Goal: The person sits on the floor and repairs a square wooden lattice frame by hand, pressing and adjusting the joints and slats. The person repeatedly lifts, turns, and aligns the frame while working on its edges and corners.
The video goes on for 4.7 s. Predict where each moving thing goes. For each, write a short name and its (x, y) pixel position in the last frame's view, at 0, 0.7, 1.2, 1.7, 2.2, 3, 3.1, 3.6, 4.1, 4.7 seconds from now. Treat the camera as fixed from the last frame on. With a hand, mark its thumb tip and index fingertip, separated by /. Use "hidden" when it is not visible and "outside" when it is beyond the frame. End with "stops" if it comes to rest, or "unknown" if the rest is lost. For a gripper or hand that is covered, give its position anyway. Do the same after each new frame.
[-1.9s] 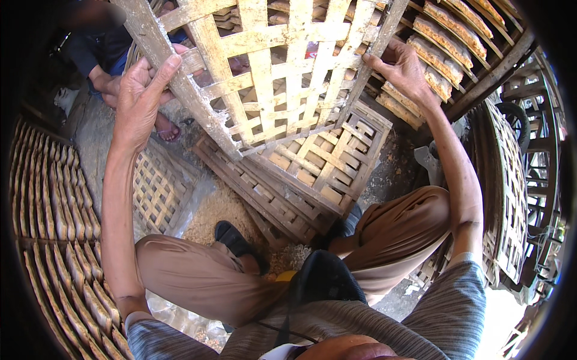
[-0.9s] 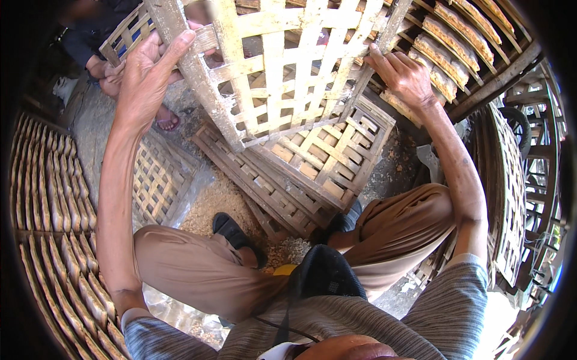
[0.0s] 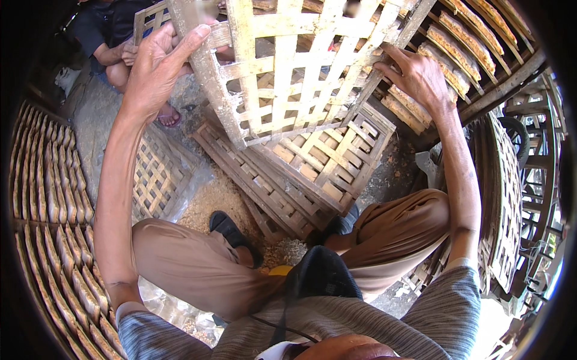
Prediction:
square woven bamboo lattice frame: (293, 41) (299, 49) (297, 49) (288, 53) (294, 49) (311, 64) (311, 64) (311, 64) (293, 59) (292, 59)
left hand: (203, 32)/(212, 21) (206, 35)/(216, 25) (207, 32)/(214, 26) (207, 23)/(213, 21) (206, 30)/(212, 22) (243, 39)/(252, 29) (248, 40)/(255, 31) (241, 44)/(251, 35) (209, 26)/(215, 18) (208, 37)/(216, 25)
right hand: (383, 65)/(387, 50) (388, 74)/(403, 76) (374, 84)/(369, 75) (384, 86)/(380, 79) (374, 74)/(386, 71) (370, 63)/(378, 64) (372, 64)/(378, 65) (371, 67)/(376, 65) (367, 85)/(368, 82) (343, 83)/(344, 76)

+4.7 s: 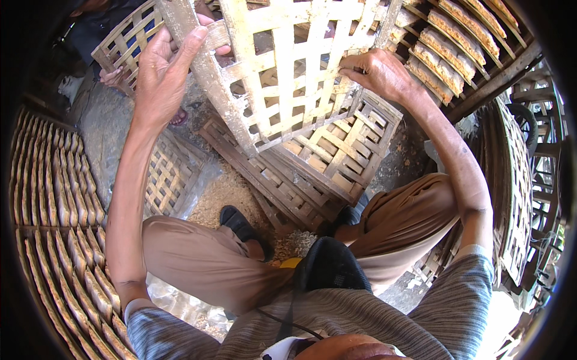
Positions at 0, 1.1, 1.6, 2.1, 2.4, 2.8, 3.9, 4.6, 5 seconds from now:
square woven bamboo lattice frame: (290, 49) (280, 58) (281, 51) (282, 39) (296, 27) (307, 25) (296, 51) (292, 48) (310, 52)
left hand: (201, 34)/(209, 22) (185, 39)/(194, 26) (191, 33)/(197, 21) (189, 37)/(199, 26) (186, 45)/(197, 36) (196, 42)/(208, 35) (194, 30)/(204, 21) (225, 9)/outside (224, 23)/(236, 6)
right hand: (346, 70)/(346, 64) (359, 76)/(351, 71) (356, 78)/(365, 77) (369, 52)/(377, 36) (387, 28)/(380, 29) outside (384, 77)/(391, 78) (373, 108)/(370, 94) (379, 111)/(378, 93)

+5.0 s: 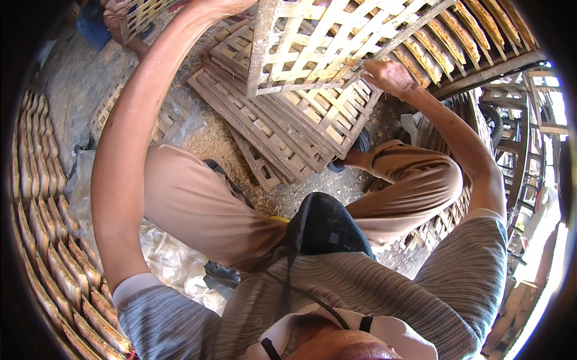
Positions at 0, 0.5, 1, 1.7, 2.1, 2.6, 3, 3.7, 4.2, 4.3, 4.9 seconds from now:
square woven bamboo lattice frame: (334, 18) (310, 14) (327, 19) (331, 20) (326, 24) (325, 26) (325, 27) (329, 23) (323, 23) stops
right hand: (369, 81)/(370, 67) (360, 56)/(357, 51) (313, 60)/(311, 55) (268, 52)/(262, 49) (256, 75)/(260, 84) (264, 62)/(259, 57) (267, 81)/(269, 86) (271, 68)/(269, 58) (263, 69)/(263, 63) (264, 63)/(266, 59) (259, 73)/(255, 72)

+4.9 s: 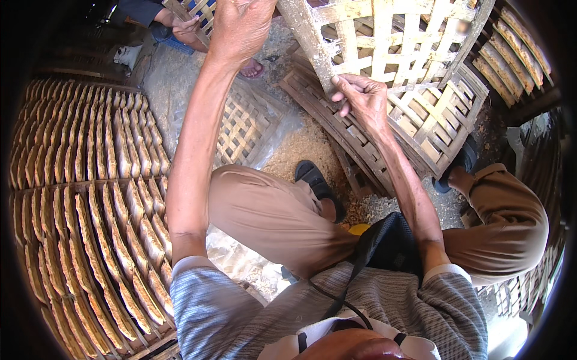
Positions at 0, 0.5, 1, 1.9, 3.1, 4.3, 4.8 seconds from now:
square woven bamboo lattice frame: (386, 20) (386, 20) (385, 21) (385, 20) (385, 19) (388, 14) (395, 11)
right hand: (337, 82)/(335, 80) (339, 97)/(350, 100) (345, 91)/(344, 87) (340, 90)/(340, 86) (333, 82)/(331, 85) (336, 79)/(333, 85) (325, 47)/(321, 30)

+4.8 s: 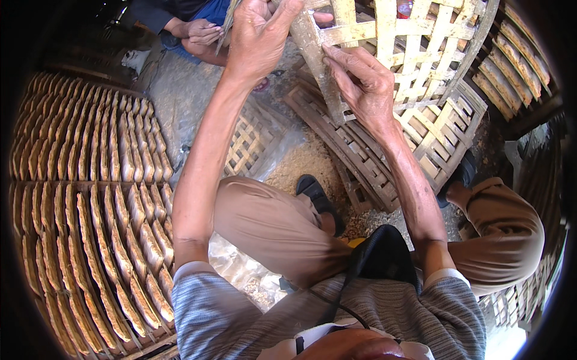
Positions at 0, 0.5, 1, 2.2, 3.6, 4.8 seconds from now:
square woven bamboo lattice frame: (397, 32) (395, 31) (394, 31) (399, 22) (397, 2) outside
right hand: (330, 66)/(327, 50) (330, 65)/(328, 57) (333, 58)/(333, 53) (334, 52)/(332, 44) (315, 28)/(312, 25) outside

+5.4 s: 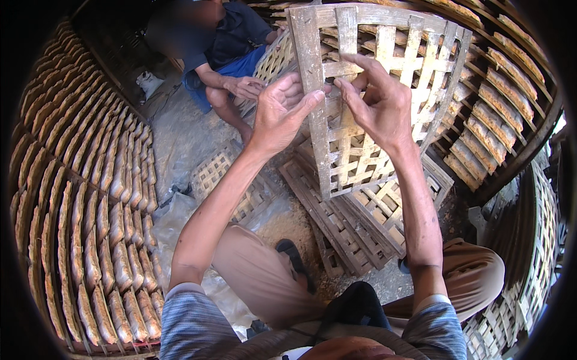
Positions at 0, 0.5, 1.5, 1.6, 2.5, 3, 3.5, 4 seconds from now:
right hand: (340, 83)/(341, 70) (333, 63)/(331, 60) (444, 83)/(447, 74) (445, 84)/(446, 74) (453, 56)/(455, 47) (469, 48)/(471, 47) (443, 25)/(450, 27) (485, 48)/(480, 38)

